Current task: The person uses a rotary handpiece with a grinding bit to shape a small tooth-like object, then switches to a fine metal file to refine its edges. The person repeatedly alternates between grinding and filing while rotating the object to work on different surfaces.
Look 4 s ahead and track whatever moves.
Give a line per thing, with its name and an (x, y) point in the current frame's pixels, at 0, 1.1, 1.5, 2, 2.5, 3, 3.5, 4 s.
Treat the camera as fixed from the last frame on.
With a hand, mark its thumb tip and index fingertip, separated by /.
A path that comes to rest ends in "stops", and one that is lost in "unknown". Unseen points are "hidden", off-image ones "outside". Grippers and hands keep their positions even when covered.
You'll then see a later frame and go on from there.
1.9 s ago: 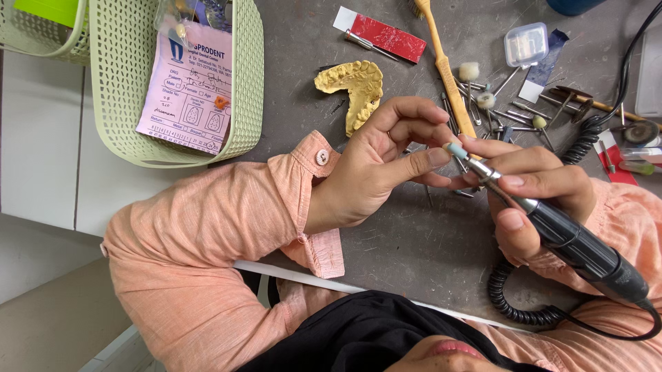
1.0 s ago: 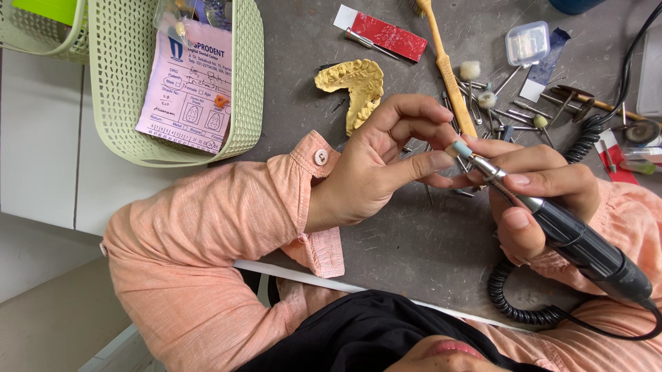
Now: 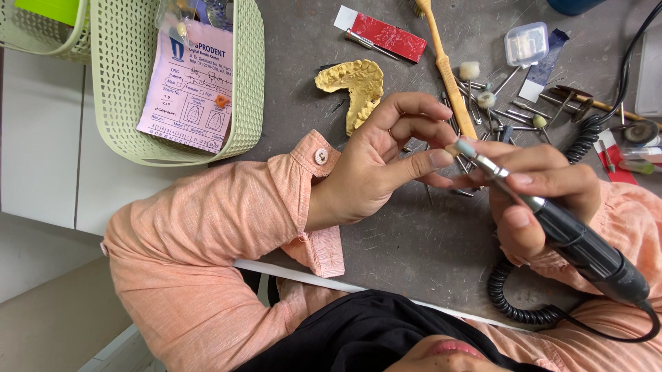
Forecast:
black and silver rotary handpiece: (564, 227) (568, 222) (606, 209) (604, 209) (579, 225) (562, 227) (560, 227) (554, 230)
small ivory dental crown: (452, 149) (452, 148) (448, 140) (442, 130) (451, 147) stops
left hand: (439, 160)/(439, 121) (439, 155)/(445, 121) (425, 129)/(435, 117) (435, 142)/(444, 117) (439, 158)/(452, 136) (437, 154)/(454, 137) (435, 157)/(449, 138) (436, 156)/(447, 137)
right hand: (511, 208)/(527, 178) (520, 203)/(534, 168) (546, 156)/(551, 128) (550, 168)/(556, 138) (530, 205)/(536, 167) (511, 206)/(525, 176) (512, 205)/(525, 173) (504, 210)/(518, 179)

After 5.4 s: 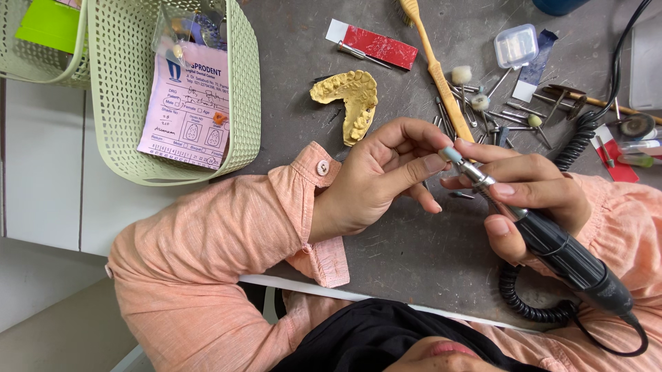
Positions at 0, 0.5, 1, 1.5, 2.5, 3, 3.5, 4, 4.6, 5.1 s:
black and silver rotary handpiece: (540, 234) (539, 234) (546, 232) (546, 232) (539, 235) (538, 235) (544, 232) (559, 216) (545, 230) (539, 233)
right hand: (494, 216)/(506, 185) (493, 220)/(504, 189) (499, 213)/(514, 183) (499, 213)/(514, 185) (493, 218)/(507, 189) (494, 221)/(505, 194) (498, 216)/(509, 187) (519, 197)/(533, 162) (499, 218)/(514, 182) (485, 216)/(495, 189)

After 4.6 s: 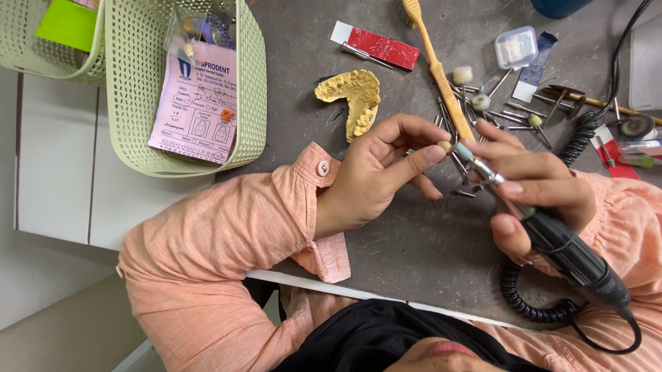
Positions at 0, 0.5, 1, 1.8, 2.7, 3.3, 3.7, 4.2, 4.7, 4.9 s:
black and silver rotary handpiece: (544, 228) (539, 232) (542, 227) (541, 225) (546, 223) (540, 229) (545, 229) (534, 241) (568, 218) (568, 217)
left hand: (433, 155)/(443, 138) (433, 154)/(443, 136) (435, 158)/(446, 140) (435, 157)/(444, 138) (432, 159)/(442, 143) (433, 163)/(439, 148) (433, 162)/(438, 148) (440, 168)/(445, 159) (428, 147)/(439, 136) (434, 156)/(440, 134)
right hand: (499, 217)/(514, 181) (485, 215)/(495, 188) (496, 210)/(506, 181) (499, 214)/(511, 180) (502, 207)/(518, 175) (496, 215)/(508, 184) (500, 213)/(514, 182) (485, 233)/(496, 207) (525, 197)/(535, 165) (522, 196)/(534, 164)

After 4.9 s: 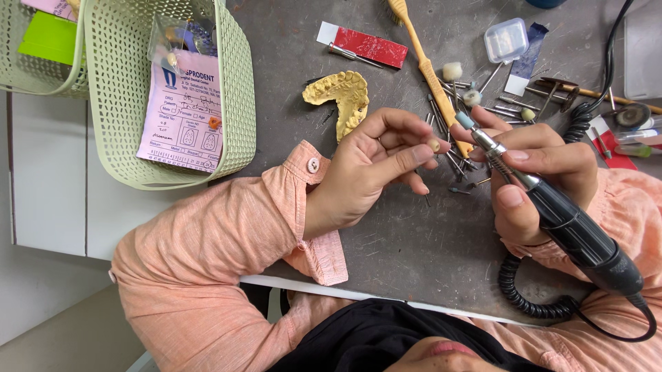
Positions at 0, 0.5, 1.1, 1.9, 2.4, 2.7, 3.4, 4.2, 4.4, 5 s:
black and silver rotary handpiece: (553, 207) (538, 220) (532, 222) (537, 222) (533, 227) (545, 221) (543, 225) (539, 228) (555, 214) (460, 206)
left hand: (421, 152)/(426, 130) (421, 153)/(435, 132) (420, 152)/(435, 138) (420, 152)/(433, 138) (420, 155)/(432, 143) (420, 157)/(430, 141) (425, 162)/(425, 97) (426, 164)/(424, 95) (423, 156)/(422, 95) (405, 121)/(415, 113)
right hand: (507, 187)/(517, 154) (494, 204)/(506, 171) (483, 206)/(491, 175) (488, 202)/(498, 173) (484, 214)/(492, 186) (499, 198)/(512, 170) (494, 209)/(502, 181) (490, 212)/(501, 183) (510, 197)/(520, 165) (438, 184)/(424, 167)

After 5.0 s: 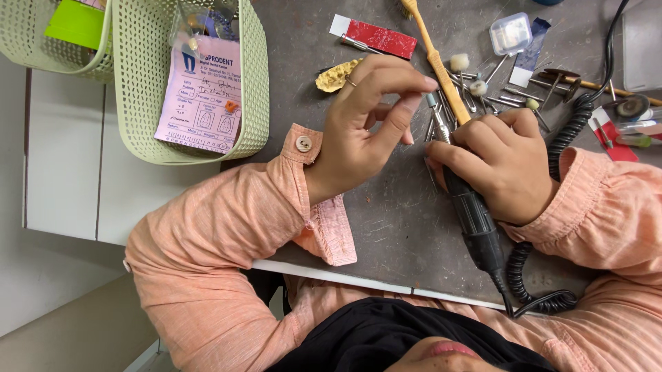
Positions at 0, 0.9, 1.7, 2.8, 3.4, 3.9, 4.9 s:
black and silver rotary handpiece: (465, 194) (443, 187) stops
small ivory dental crown: hidden hidden hidden (456, 131) (460, 138) (462, 142) (459, 147)
thin metal file bit: hidden hidden hidden (472, 122) (469, 142) (467, 145) hidden
left hand: (411, 100)/(421, 91) (420, 127)/(422, 113) (420, 127)/(424, 107) (446, 139)/(446, 119) (450, 146)/(454, 126) (452, 148)/(451, 131) (452, 152)/(456, 138)
right hand: (444, 168)/(430, 150) (420, 160)/(430, 142) (467, 122)/(468, 106) (475, 130)/(487, 117) (464, 152)/(489, 135) (458, 153)/(483, 136) (454, 155)/(477, 142)

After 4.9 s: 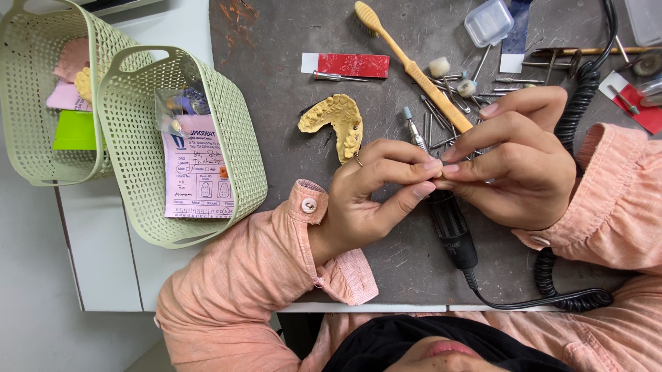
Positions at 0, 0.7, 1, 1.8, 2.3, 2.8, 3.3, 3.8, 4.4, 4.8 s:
left hand: (429, 187)/(427, 176) (433, 195)/(437, 172) (432, 193)/(438, 169) (434, 200)/(441, 176) (433, 200)/(442, 176) (434, 200)/(440, 177) (427, 191)/(429, 174) (424, 188)/(407, 153) (423, 187)/(406, 153) (425, 192)/(407, 156)
right hand: (436, 185)/(453, 173) (436, 176)/(464, 157) (435, 178)/(464, 161) (439, 187)/(467, 171) (438, 189)/(467, 170) (442, 190)/(464, 174) (440, 185)/(465, 167) (442, 182)/(456, 167) stops

